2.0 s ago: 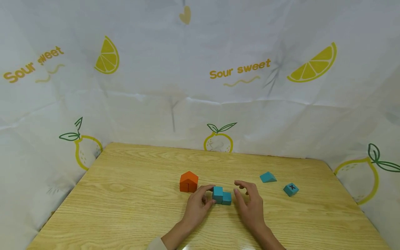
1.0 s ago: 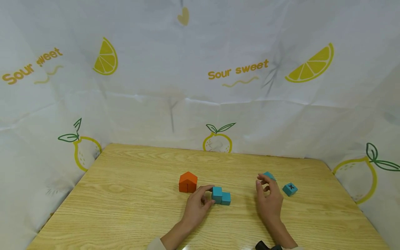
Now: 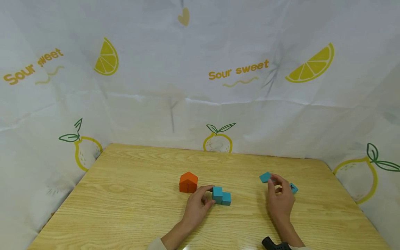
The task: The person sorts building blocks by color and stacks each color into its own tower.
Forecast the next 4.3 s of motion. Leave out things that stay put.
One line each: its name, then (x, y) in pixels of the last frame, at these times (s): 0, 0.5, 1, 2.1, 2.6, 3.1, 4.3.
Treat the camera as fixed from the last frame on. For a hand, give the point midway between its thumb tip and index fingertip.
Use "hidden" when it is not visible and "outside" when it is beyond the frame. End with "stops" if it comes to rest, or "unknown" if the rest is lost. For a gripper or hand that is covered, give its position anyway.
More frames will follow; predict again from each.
blue cube with red X: (294, 188) (294, 188) (294, 188) (289, 188) (286, 185) (283, 184) (280, 184)
right hand: (277, 179) (290, 183) (301, 185) (294, 186) (291, 184) (288, 183) (284, 183)

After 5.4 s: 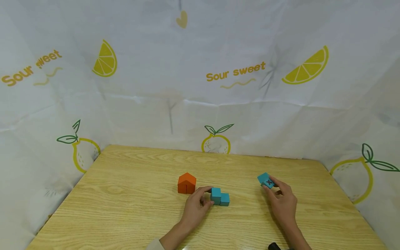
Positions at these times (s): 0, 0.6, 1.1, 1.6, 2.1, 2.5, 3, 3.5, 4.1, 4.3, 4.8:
blue cube with red X: (268, 184) (261, 183) (256, 183) (252, 184) (248, 184) (246, 185) (239, 189) (232, 193) (227, 196) stops
right hand: (273, 183) (266, 184) (261, 183) (257, 183) (253, 184) (250, 185) (242, 188) (235, 193) (231, 196) stops

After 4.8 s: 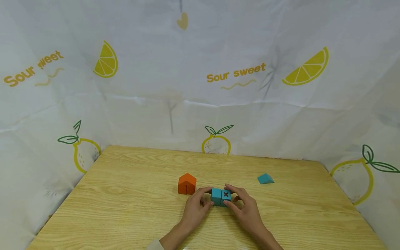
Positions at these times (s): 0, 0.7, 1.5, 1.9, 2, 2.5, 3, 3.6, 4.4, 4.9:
right hand: (230, 195) (230, 195) (241, 188) (246, 186) (248, 185) (260, 182) (271, 180) (269, 181) (265, 182) (265, 183)

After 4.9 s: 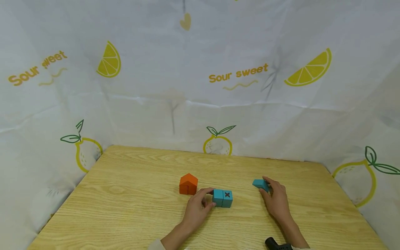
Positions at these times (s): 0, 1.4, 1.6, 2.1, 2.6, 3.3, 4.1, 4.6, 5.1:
blue triangular block: (261, 184) (260, 181) (259, 180) (257, 179) (253, 178) (250, 178) (246, 179) (240, 181) (231, 187)
right hand: (267, 184) (268, 182) (267, 181) (264, 179) (261, 178) (257, 179) (252, 180) (247, 182) (238, 188)

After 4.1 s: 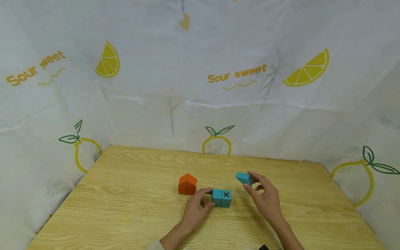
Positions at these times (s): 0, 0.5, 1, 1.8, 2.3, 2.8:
blue triangular block: (244, 178) (239, 181) (230, 187) (223, 192) (222, 192) hidden
right hand: (251, 179) (246, 182) (236, 188) (230, 193) (229, 193) unknown

